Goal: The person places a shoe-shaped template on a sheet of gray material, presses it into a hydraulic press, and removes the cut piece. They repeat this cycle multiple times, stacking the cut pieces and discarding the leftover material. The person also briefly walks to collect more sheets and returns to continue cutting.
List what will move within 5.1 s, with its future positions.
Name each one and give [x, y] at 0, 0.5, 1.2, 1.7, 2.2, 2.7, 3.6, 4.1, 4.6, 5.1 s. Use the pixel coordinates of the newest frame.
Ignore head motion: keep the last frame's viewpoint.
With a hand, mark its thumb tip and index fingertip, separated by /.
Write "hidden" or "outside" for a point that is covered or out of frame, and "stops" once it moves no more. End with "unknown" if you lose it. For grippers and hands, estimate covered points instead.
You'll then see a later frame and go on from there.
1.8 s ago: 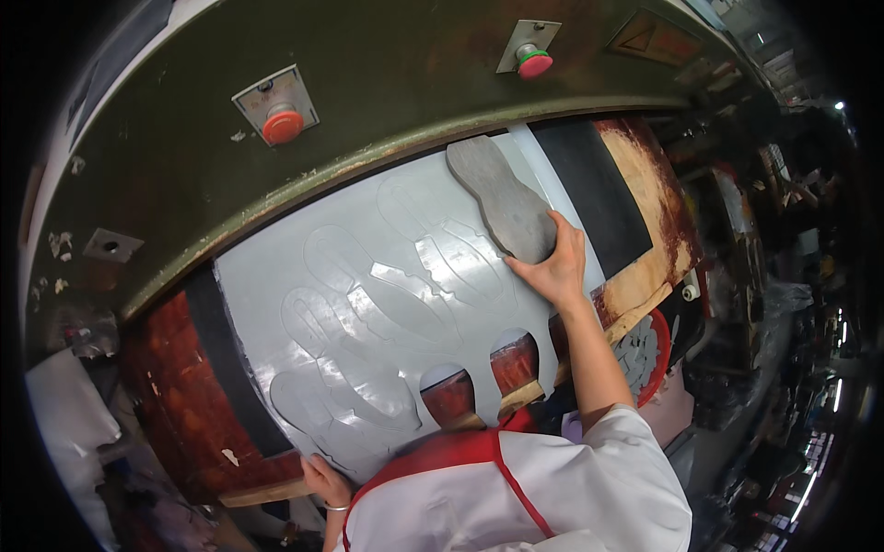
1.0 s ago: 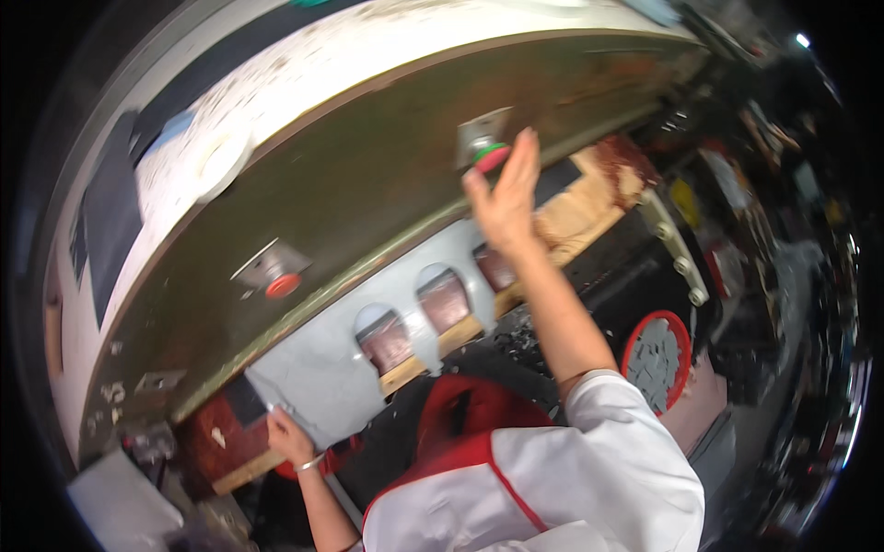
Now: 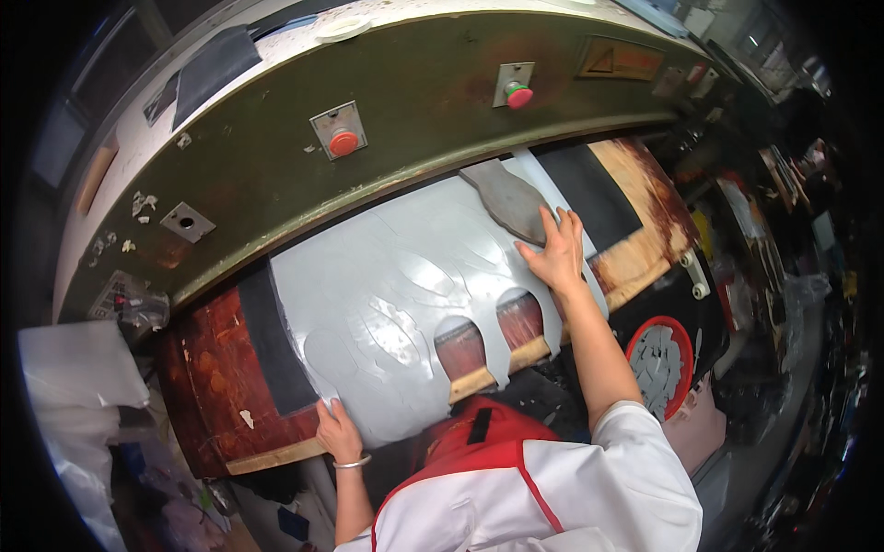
shoe-shaped cutting die: [511, 200] [510, 214] [577, 207] [584, 210] [591, 213] [599, 217] stops
gray material sheet: [407, 297] [416, 312] [411, 307] [436, 314] stops
green air blow gun: hidden hidden hidden [195, 527] [209, 495] [225, 492] [311, 467] [294, 432] [322, 341] [394, 287]
left hand: [332, 399]/[329, 403] [349, 450]/[353, 456] [343, 444]/[335, 440] [261, 511]/[255, 509] [217, 486]/[215, 487] [186, 467]/[182, 468] [310, 478]/[281, 463] [331, 449]/[296, 441] [331, 341]/[303, 344] [396, 292]/[366, 296]
right hand: [525, 245]/[544, 210] [527, 237]/[530, 202] [577, 234]/[600, 207] [443, 334]/[445, 316] [426, 341]/[442, 321] [398, 353]/[418, 326] [429, 357]/[412, 335] [433, 354]/[418, 339] [600, 242]/[619, 221] [595, 251]/[608, 213]

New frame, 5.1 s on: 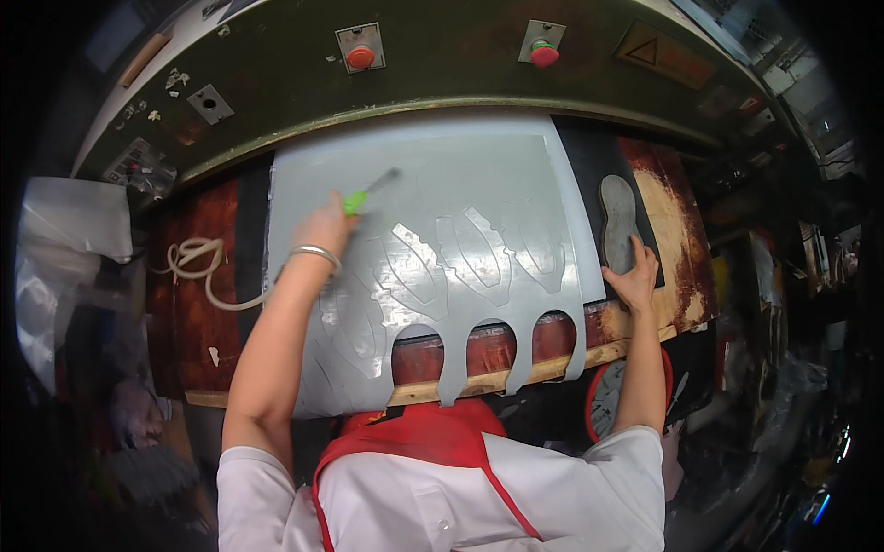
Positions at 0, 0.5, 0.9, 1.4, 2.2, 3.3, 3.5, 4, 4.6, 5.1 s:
shoe-shaped cutting die: [620, 225] [630, 253] [609, 284] [550, 303] [560, 326] [638, 281] [638, 280] [633, 287] [618, 314] [631, 286]
green air blow gun: [354, 203] [403, 194] [460, 351] [449, 394] [314, 277] [224, 393] [250, 372] [285, 405] [294, 327] [440, 306]
left hand: [368, 220]/[339, 214] [410, 214]/[383, 197] [436, 368]/[443, 330] [433, 389]/[431, 353] [344, 281]/[319, 259] [234, 407]/[209, 388] [261, 381]/[236, 366] [278, 419]/[266, 388] [306, 342]/[284, 313] [425, 316]/[422, 285]
right hand: [606, 271]/[634, 235] [643, 291]/[628, 257] [641, 330]/[613, 268] [600, 340]/[555, 284] [610, 367]/[565, 312] [621, 311]/[656, 289] [619, 313]/[659, 292] [621, 311]/[655, 299] [538, 316]/[557, 298] [599, 324]/[639, 297]

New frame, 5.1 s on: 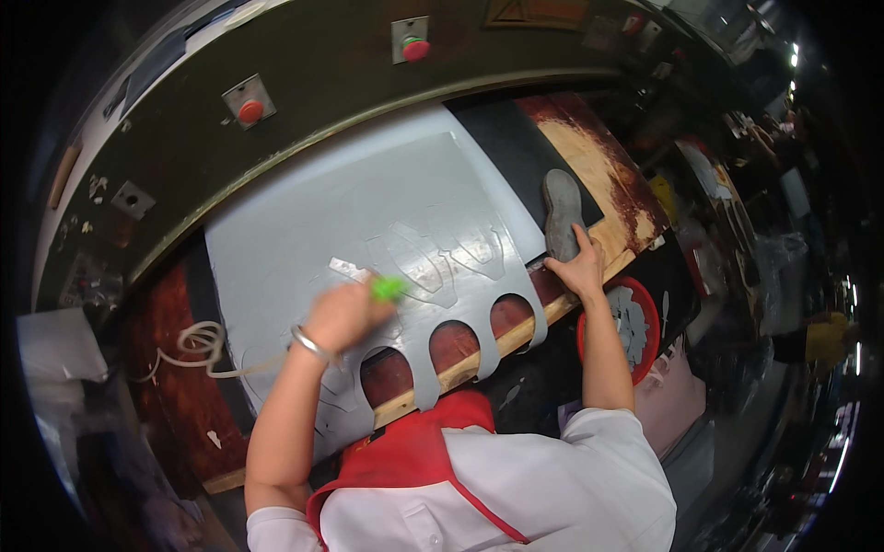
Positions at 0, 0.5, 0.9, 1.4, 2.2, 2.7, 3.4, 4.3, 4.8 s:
shoe-shaped cutting die: [562, 214] [547, 262] [474, 311] [459, 324] [458, 324] [452, 326] [466, 317] [473, 312] [566, 219]
green air blow gun: [387, 288] [169, 344] stops
left hand: [382, 310]/[370, 283] [346, 268]/[337, 235] [415, 245]/[414, 229] [389, 267]/[383, 258] [399, 267]/[392, 259] [393, 268]/[384, 260] [329, 276]/[324, 271] [348, 240]/[346, 243] [345, 375]/[344, 371]
right hand: [550, 262]/[578, 224] [605, 300]/[542, 262] [557, 334]/[474, 313] [543, 341]/[464, 324] [539, 352]/[463, 326] [522, 371]/[460, 329] [547, 346]/[464, 320] [546, 344]/[471, 315] [560, 270]/[573, 227]

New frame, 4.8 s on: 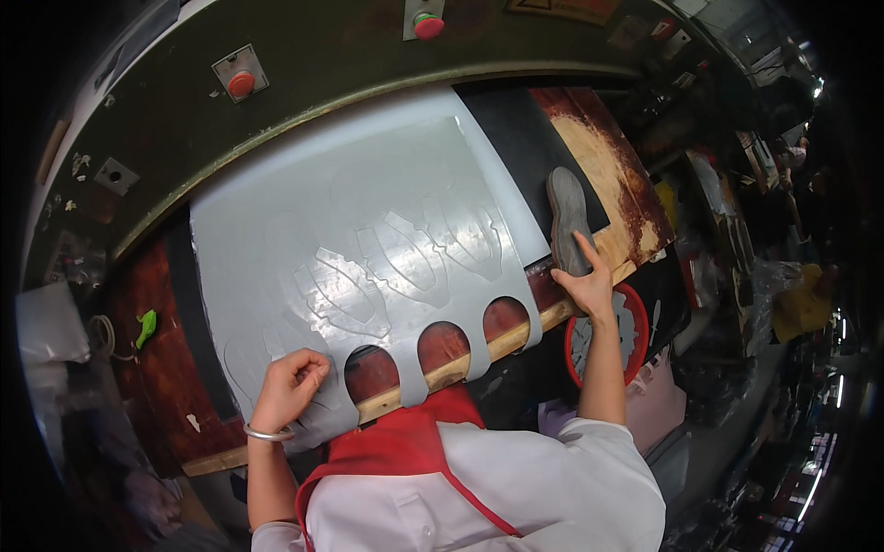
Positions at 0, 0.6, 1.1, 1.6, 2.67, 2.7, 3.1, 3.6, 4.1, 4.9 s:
shoe-shaped cutting die: [569, 222] [574, 242] stops
gray material sheet: [366, 269] [366, 269] [367, 269] [383, 282] [360, 285] [365, 286] [367, 285] [373, 290] [371, 293] [359, 282]
stack of gray cut sole pieces: [463, 221] [463, 221] [469, 224] [312, 78] [236, 64] [270, 76] [336, 301] [180, 139] [306, 349] [70, 307]
left hand: [327, 369]/[325, 365] [466, 259]/[480, 230] [470, 271]/[507, 241] [303, 116]/[315, 93] [226, 84]/[230, 65] [248, 108]/[249, 85] [348, 339]/[374, 301] [143, 131]/[147, 117] [307, 395]/[338, 387] [56, 328]/[56, 316]
right hand: [557, 275]/[576, 232] [505, 282]/[513, 240] [528, 296]/[530, 231] [460, 368]/[455, 352] [434, 348]/[432, 344] [431, 348]/[427, 346] [422, 356]/[396, 340] [446, 381]/[452, 359] [362, 394]/[356, 339] [337, 409]/[317, 371]

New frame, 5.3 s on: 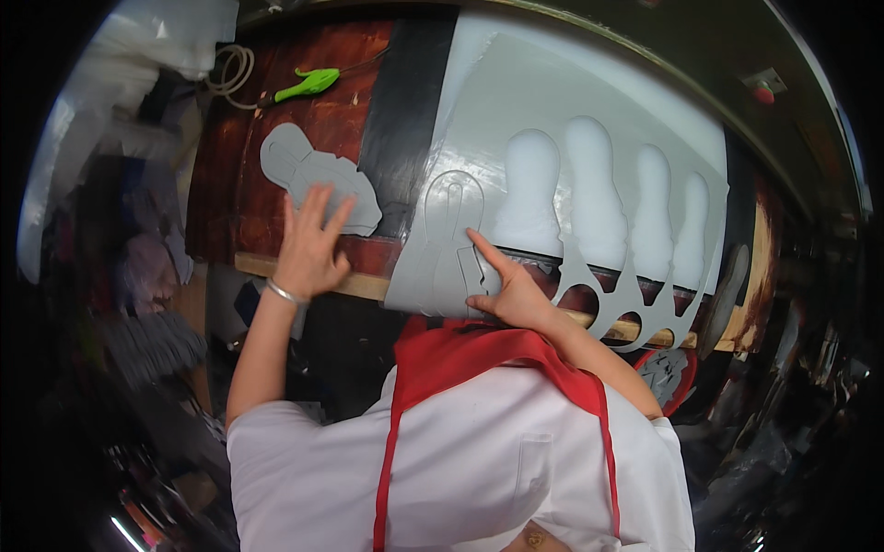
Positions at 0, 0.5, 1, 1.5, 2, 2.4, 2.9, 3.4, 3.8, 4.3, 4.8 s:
gray material sheet: [559, 200] [574, 197] [573, 196] [576, 191] [571, 201] [579, 212] [578, 362] [469, 484] [406, 505] [358, 529] [219, 523]
single gray cut sole piece: [450, 241] [465, 249] [166, 126] [316, 180] hidden hidden hidden hidden hidden hidden hidden
left hand: [338, 253]/[353, 204] [447, 273]/[474, 263] [146, 133]/[151, 116] [312, 225]/[327, 181] [390, 226]/[380, 209] [425, 136]/[412, 121] [590, 247]/[590, 215] [527, 500]/[535, 505] outside outside outside
right hand: [472, 305]/[469, 233] [487, 261]/[490, 203] [602, 278]/[602, 250] [678, 296]/[684, 284] [661, 308]/[675, 302] [660, 353]/[663, 345] [554, 495]/[546, 490] [385, 531]/[387, 526] [334, 505]/[338, 503] [279, 521]/[283, 521] [149, 527]/[149, 525]

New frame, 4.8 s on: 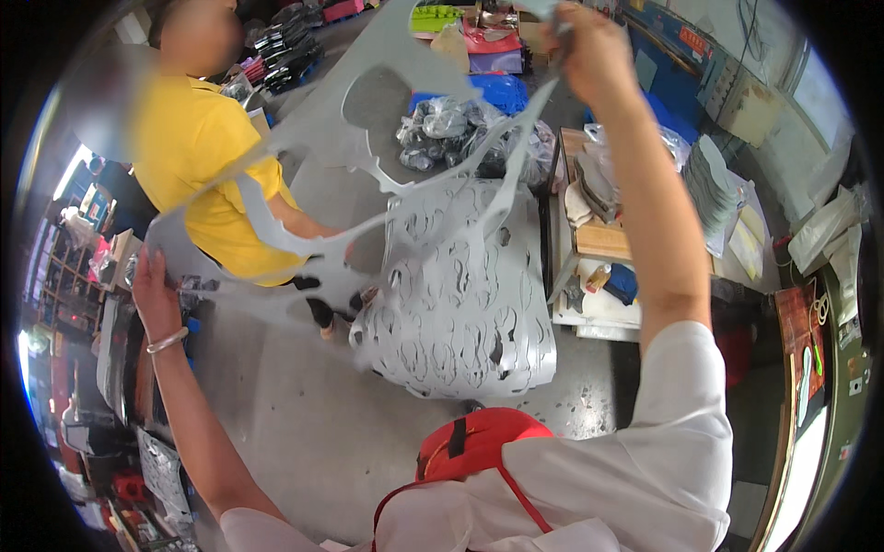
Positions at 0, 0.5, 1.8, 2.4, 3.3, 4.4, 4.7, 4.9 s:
gray material sheet: [352, 186] [461, 278] stops
left hand: [163, 259]/[162, 241] [360, 427]/[367, 425] [371, 439]/[374, 436] [375, 442]/[378, 442] [390, 447]/[395, 447] [486, 512]/[490, 509] [495, 533]/[500, 529] [500, 538]/[503, 534]
right hand: [561, 19]/[544, 18] [549, 423]/[568, 406] [511, 316]/[484, 324] [535, 329]/[508, 331] [473, 383]/[474, 387] [482, 437]/[479, 428] [477, 452]/[473, 444] [469, 450]/[465, 441]

